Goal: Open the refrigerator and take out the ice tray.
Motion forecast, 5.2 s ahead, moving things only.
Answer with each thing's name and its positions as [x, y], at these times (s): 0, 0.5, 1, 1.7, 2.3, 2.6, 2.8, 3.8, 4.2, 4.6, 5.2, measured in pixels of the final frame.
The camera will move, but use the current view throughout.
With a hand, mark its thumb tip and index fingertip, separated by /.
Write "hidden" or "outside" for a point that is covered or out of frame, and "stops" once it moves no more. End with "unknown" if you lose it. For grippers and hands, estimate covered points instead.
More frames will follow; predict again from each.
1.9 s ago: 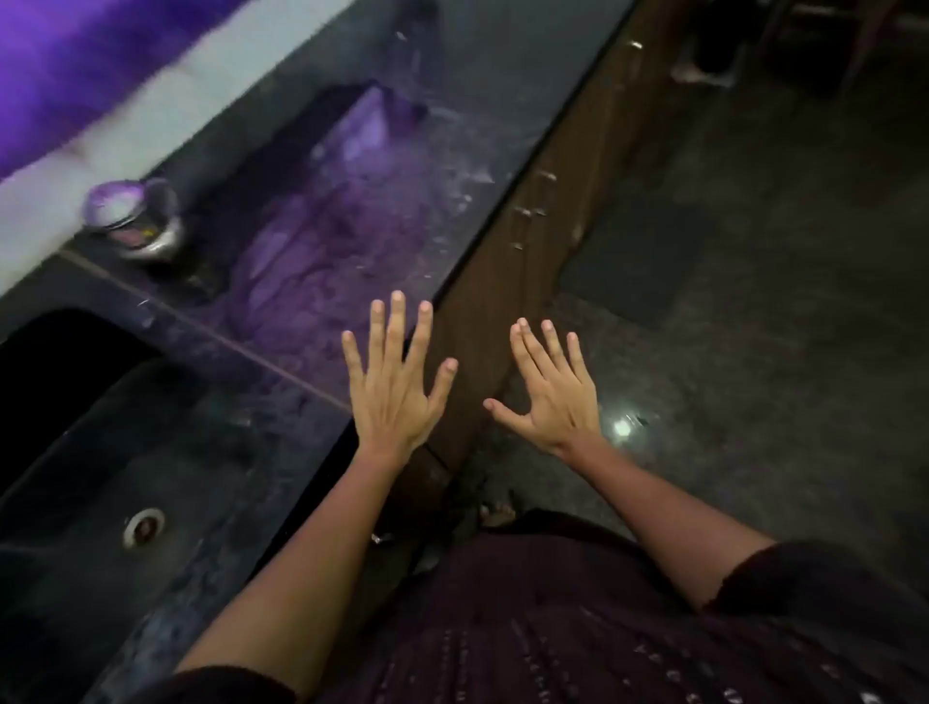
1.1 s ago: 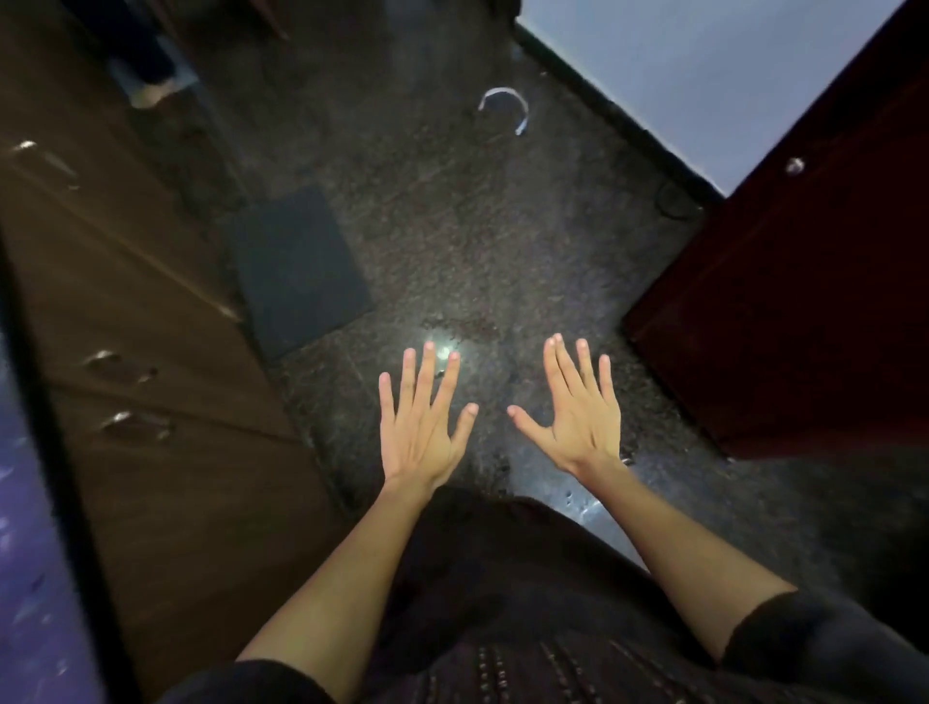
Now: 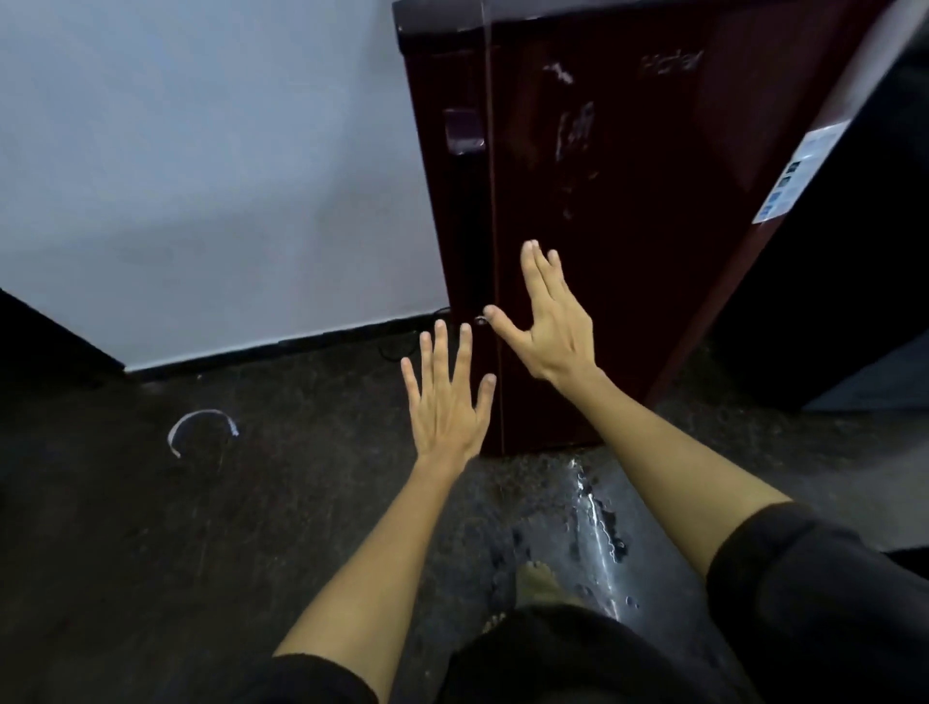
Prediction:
maroon refrigerator door: [610, 196] [610, 196] [617, 191] [629, 235] [681, 288] [704, 319] [723, 352] [897, 362] [904, 366] [920, 326] [920, 326]
left hand: [487, 366]/[457, 321] [485, 284]/[449, 245] [471, 297]/[433, 254] [464, 349]/[432, 301] [534, 411]/[506, 359] [620, 474]/[588, 420] [686, 530]/[650, 469] outside outside outside [710, 595]/[664, 532]
right hand: [486, 299]/[528, 239] [454, 223]/[486, 179] [455, 211]/[477, 185] [488, 268]/[510, 243] [612, 370]/[635, 326] [742, 435]/[760, 381] [866, 476]/[883, 414] outside outside outside [796, 587]/[841, 518]

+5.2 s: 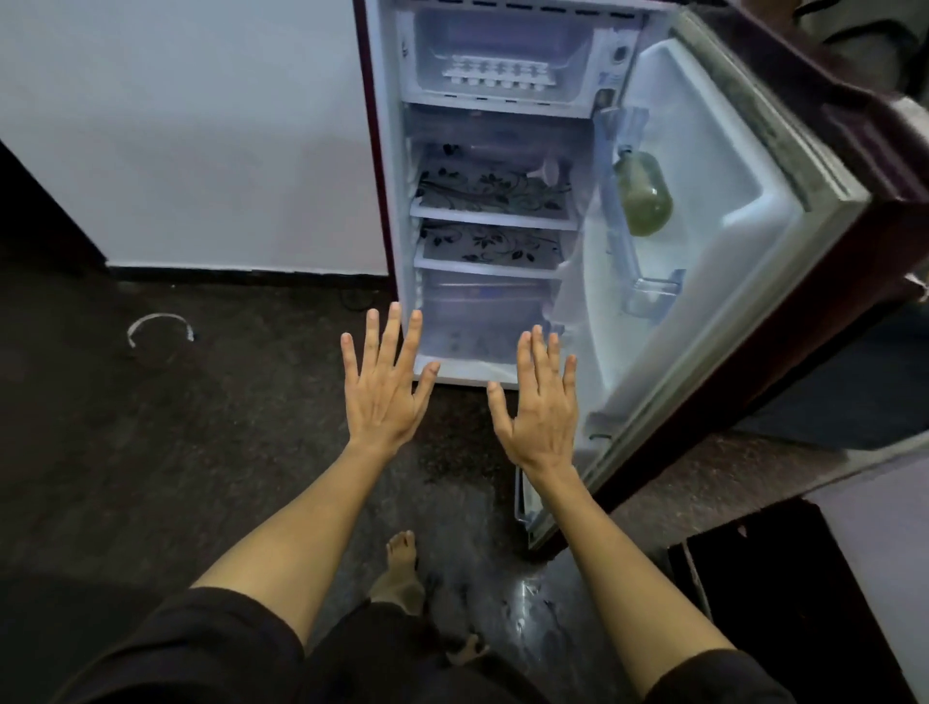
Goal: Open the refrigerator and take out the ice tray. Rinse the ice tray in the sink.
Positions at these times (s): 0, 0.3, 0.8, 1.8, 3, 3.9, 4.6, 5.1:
white plastic ice tray: [498, 73] [498, 73] [498, 73] [498, 73] [495, 51] [454, 171] [469, 354] [660, 634]
left hand: [430, 358]/[407, 308] [412, 288]/[392, 243] [434, 171]/[415, 125] [468, 83]/[440, 63] [462, 62]/[445, 60] [395, 187]/[384, 174] [393, 349]/[408, 311] [568, 540]/[611, 488]
right hand: [494, 374]/[528, 329] [463, 281]/[497, 243] [485, 160]/[515, 133] [520, 73]/[552, 60] [540, 66]/[544, 62] [502, 198]/[524, 187] [492, 441]/[543, 417] outside

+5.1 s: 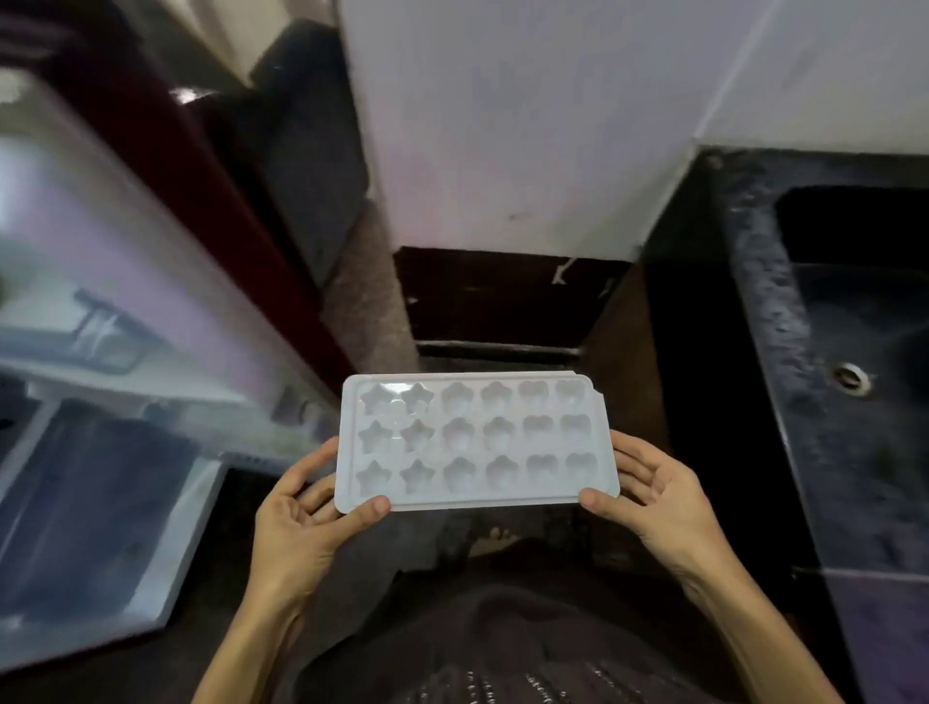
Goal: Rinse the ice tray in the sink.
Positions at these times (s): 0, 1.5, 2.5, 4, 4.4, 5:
white plastic ice tray: [476, 440] outside outside outside outside outside
left hand: [392, 517]/[349, 444] outside outside outside outside outside
right hand: [575, 506]/[595, 435] outside outside outside outside outside

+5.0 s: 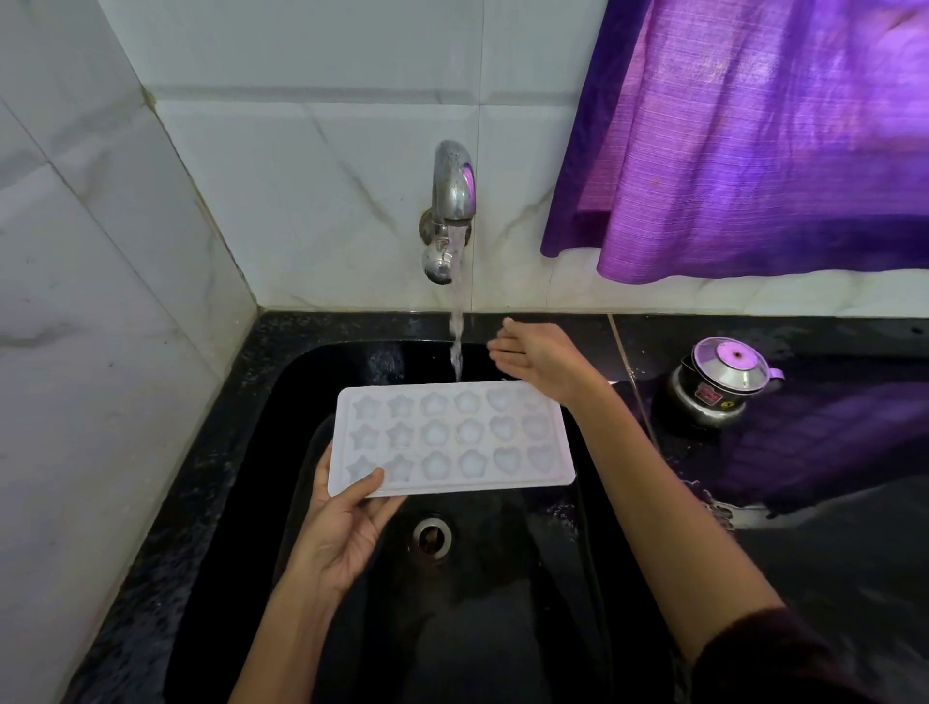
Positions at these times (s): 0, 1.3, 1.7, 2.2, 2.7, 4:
white plastic ice tray: [451, 437] [476, 416] [453, 421] [472, 412] [475, 418] [453, 424]
left hand: [387, 472]/[358, 431] [377, 429]/[394, 415] [354, 436]/[377, 425] [363, 440]/[392, 418] [374, 440]/[387, 417] [357, 446]/[367, 423]
right hand: [500, 324]/[493, 338] [398, 427]/[405, 380] [496, 406]/[523, 366] [367, 427]/[377, 377] [447, 410]/[458, 365] [489, 409]/[509, 366]

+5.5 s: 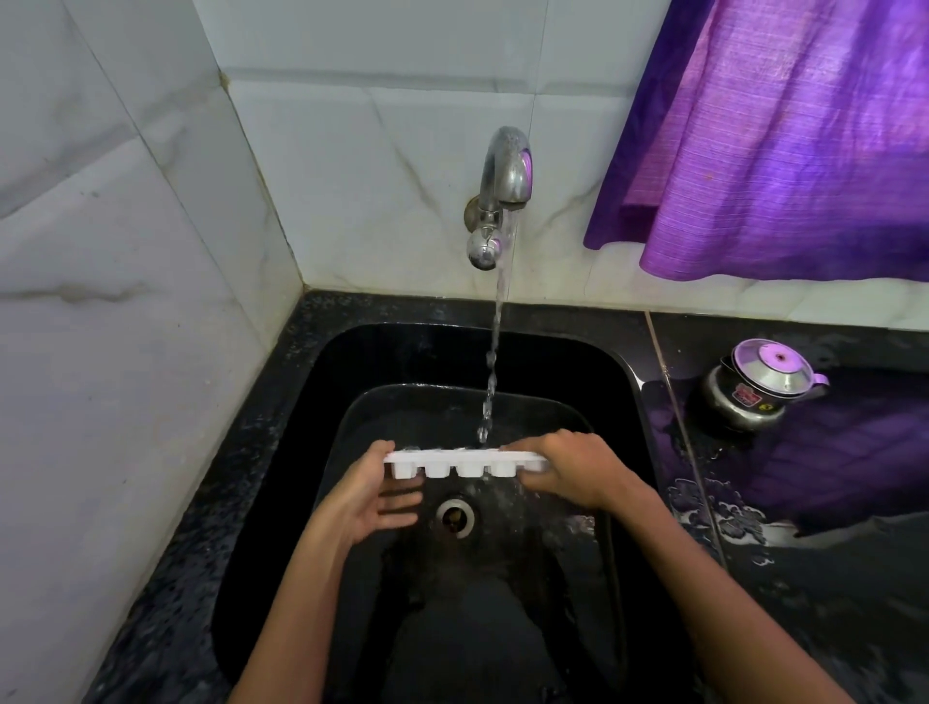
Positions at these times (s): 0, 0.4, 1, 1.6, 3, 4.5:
white plastic ice tray: [479, 462] [488, 451] [481, 444] [493, 414] [477, 393] [485, 395]
left hand: [392, 445]/[413, 469] [399, 402]/[427, 426] [381, 415]/[407, 424] [393, 391]/[414, 413] [381, 374]/[403, 383] [390, 379]/[410, 380]
right hand: [517, 469]/[497, 444] [533, 452]/[545, 452] [537, 413]/[536, 403] [540, 369]/[556, 341] [524, 376]/[546, 335] [526, 373]/[557, 336]

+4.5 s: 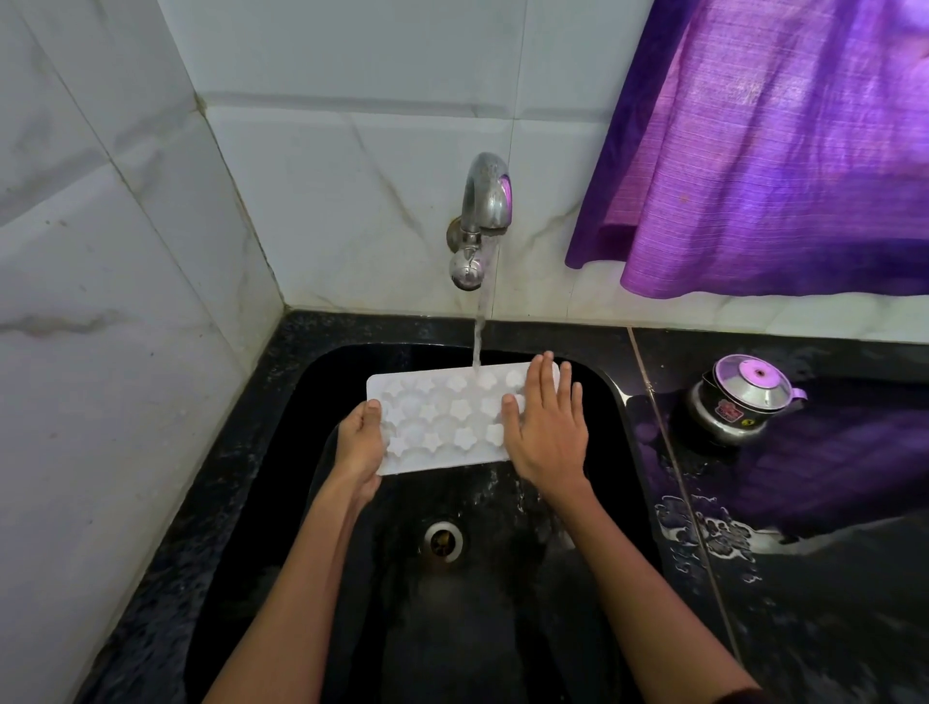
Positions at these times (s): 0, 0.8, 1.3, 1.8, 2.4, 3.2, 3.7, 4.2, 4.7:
white plastic ice tray: [470, 417] [472, 422] [455, 418] [454, 435] [466, 479] [463, 513] [415, 480] [400, 449] [410, 448]
left hand: [374, 402]/[394, 403] [377, 408]/[399, 404] [358, 401]/[378, 400] [346, 409]/[379, 416] [360, 464]/[383, 439] [356, 496]/[367, 473] [295, 473]/[337, 462] [286, 448]/[319, 434] [294, 443]/[323, 429]
right hand: [511, 394]/[542, 355] [414, 448]/[410, 403] [525, 407]/[549, 373] [558, 421]/[539, 411] [573, 455]/[551, 455] [569, 496]/[561, 468] [517, 451]/[514, 426] [502, 406]/[492, 382] [481, 414]/[478, 397]

